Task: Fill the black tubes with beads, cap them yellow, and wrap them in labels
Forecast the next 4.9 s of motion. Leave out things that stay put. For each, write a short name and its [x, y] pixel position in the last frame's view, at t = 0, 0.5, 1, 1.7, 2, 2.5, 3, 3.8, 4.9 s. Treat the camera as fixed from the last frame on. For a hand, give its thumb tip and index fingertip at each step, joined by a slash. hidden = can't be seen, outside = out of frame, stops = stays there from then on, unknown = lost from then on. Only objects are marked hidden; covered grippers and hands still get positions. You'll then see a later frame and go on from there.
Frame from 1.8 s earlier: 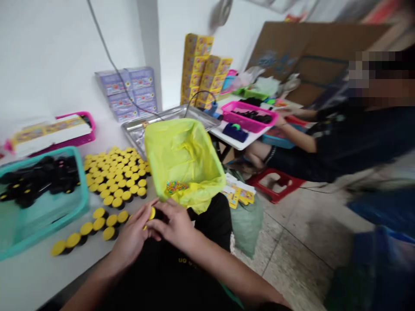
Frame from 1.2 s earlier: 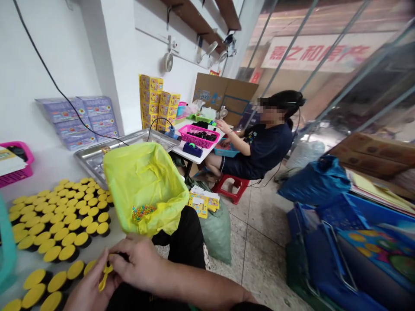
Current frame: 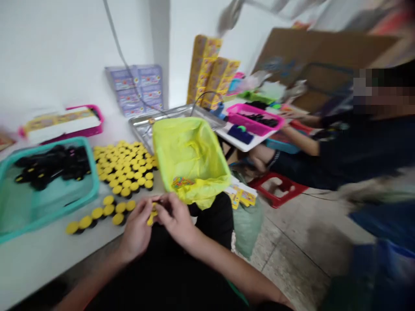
black tube with yellow cap: [154, 212] [154, 217] [151, 207] [153, 209] [152, 212] [165, 228] [148, 232] [127, 240] [151, 206]
left hand: [155, 201]/[158, 200] [153, 201]/[156, 209] [148, 200]/[149, 205] [150, 207]/[153, 211] [151, 209]/[153, 212] [170, 235]/[165, 229] [160, 241]/[152, 230] [139, 240]/[132, 236] [137, 215]/[103, 200]
right hand: [156, 206]/[157, 204] [153, 206]/[159, 203] [151, 213]/[154, 199] [152, 209]/[155, 207] [150, 210]/[154, 207] [167, 229]/[169, 223] [146, 228]/[154, 223] [128, 231]/[134, 227] [144, 213]/[155, 187]

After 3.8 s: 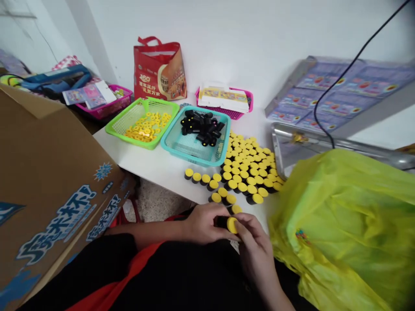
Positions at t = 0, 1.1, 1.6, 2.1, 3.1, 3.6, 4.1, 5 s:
black tube with yellow cap: [226, 224] [240, 213] hidden hidden hidden hidden hidden hidden
cluster of yellow-capped black tubes: [248, 170] [247, 170] [249, 168] [249, 163] [257, 163] stops
bead basket lined with yellow bag: [347, 229] [347, 229] [347, 229] [347, 229] [347, 229] [347, 229] [347, 229] [376, 234]
black tube: hidden hidden hidden hidden hidden hidden [231, 159] [324, 252]
left hand: [244, 240]/[230, 225] [226, 206]/[214, 171] [238, 196]/[226, 164] [236, 191]/[226, 160] unknown
right hand: [235, 220]/[234, 220] [230, 210]/[256, 202] [239, 197]/[264, 189] unknown

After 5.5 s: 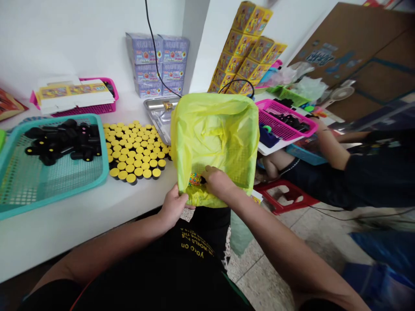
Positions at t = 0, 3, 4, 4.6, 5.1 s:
bead basket lined with yellow bag: [215, 149] [211, 156] stops
black tube: [203, 180] [150, 196] [149, 196] [152, 193] [152, 193]
handful of yellow caps: hidden outside [102, 198] [102, 193] [102, 193]
left hand: [191, 196]/[190, 184] outside [99, 209]/[92, 203] unknown
right hand: [208, 181]/[203, 181] [151, 197]/[152, 190] [150, 198]/[153, 188] [143, 206]/[149, 200] [148, 215]/[152, 212]

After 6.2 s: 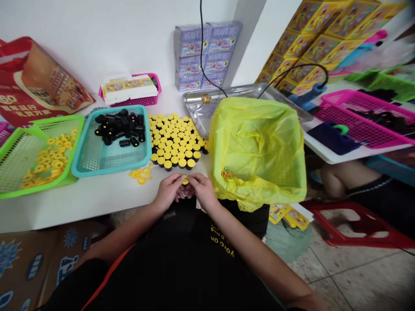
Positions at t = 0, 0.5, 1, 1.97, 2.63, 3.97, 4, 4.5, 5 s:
black tube: [185, 184] [185, 181] [186, 182] [183, 183] [182, 181] [186, 187] [186, 186] [188, 176] [188, 173]
yellow flip cap: [185, 181] [185, 179] [185, 180] [183, 180] [182, 178] [185, 185] [185, 185] [188, 175] [188, 172]
right hand: [186, 176]/[187, 179] [186, 176]/[185, 178] [185, 177]/[186, 179] [178, 182]/[183, 174] [196, 182]/[185, 177] [183, 181]/[190, 182] [183, 181]/[189, 181] [184, 177]/[191, 174] [181, 193]/[180, 194]

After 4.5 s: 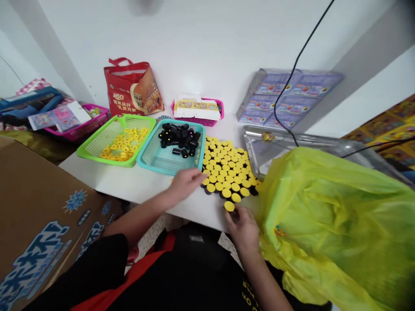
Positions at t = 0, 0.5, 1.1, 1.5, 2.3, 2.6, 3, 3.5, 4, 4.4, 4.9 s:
black tube: hidden [178, 153] [293, 233] [304, 237] [317, 234] [295, 237] [334, 243] [339, 242] [240, 223] [214, 213] [214, 210]
left hand: [205, 173]/[202, 181] [182, 154]/[179, 152] [281, 233]/[268, 227] [281, 230]/[260, 226] [274, 233]/[264, 231] [267, 240]/[271, 233] [253, 242]/[248, 244] [253, 248]/[246, 247] [231, 229]/[239, 220] [183, 196]/[180, 197] [180, 191]/[180, 196]
right hand: [225, 207]/[231, 207] [220, 223]/[218, 223] [282, 236]/[283, 224] [306, 246]/[295, 234] [301, 237]/[309, 230] [287, 240]/[294, 234] [331, 245]/[327, 237] [321, 242]/[332, 240] [235, 225]/[239, 223] [211, 214]/[215, 209] [220, 227]/[218, 228]

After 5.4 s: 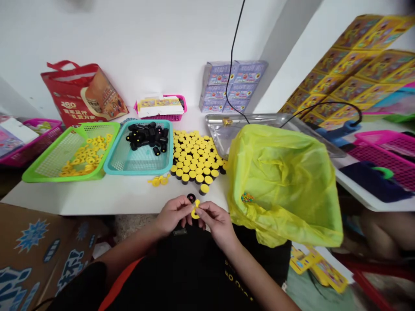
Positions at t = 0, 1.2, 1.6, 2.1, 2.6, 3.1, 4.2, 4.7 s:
black tube: [191, 199] [195, 210] [193, 213] [200, 208] [200, 211] [202, 212] [193, 205] [193, 204]
yellow flip cap: [195, 212] [195, 204] [193, 209] [200, 204] [200, 207] [201, 207] [194, 201] [195, 198]
left hand: [194, 205]/[190, 211] [198, 201]/[196, 205] [196, 201]/[193, 204] [199, 198]/[197, 205] [199, 197]/[197, 206] [200, 198]/[198, 207] [190, 191]/[196, 201] [191, 189]/[197, 209]
right hand: [196, 209]/[196, 212] [195, 200]/[195, 205] [193, 201]/[194, 204] [198, 198]/[198, 204] [201, 198]/[205, 202] [201, 198]/[203, 200] [194, 205]/[191, 200] [187, 208]/[192, 196]

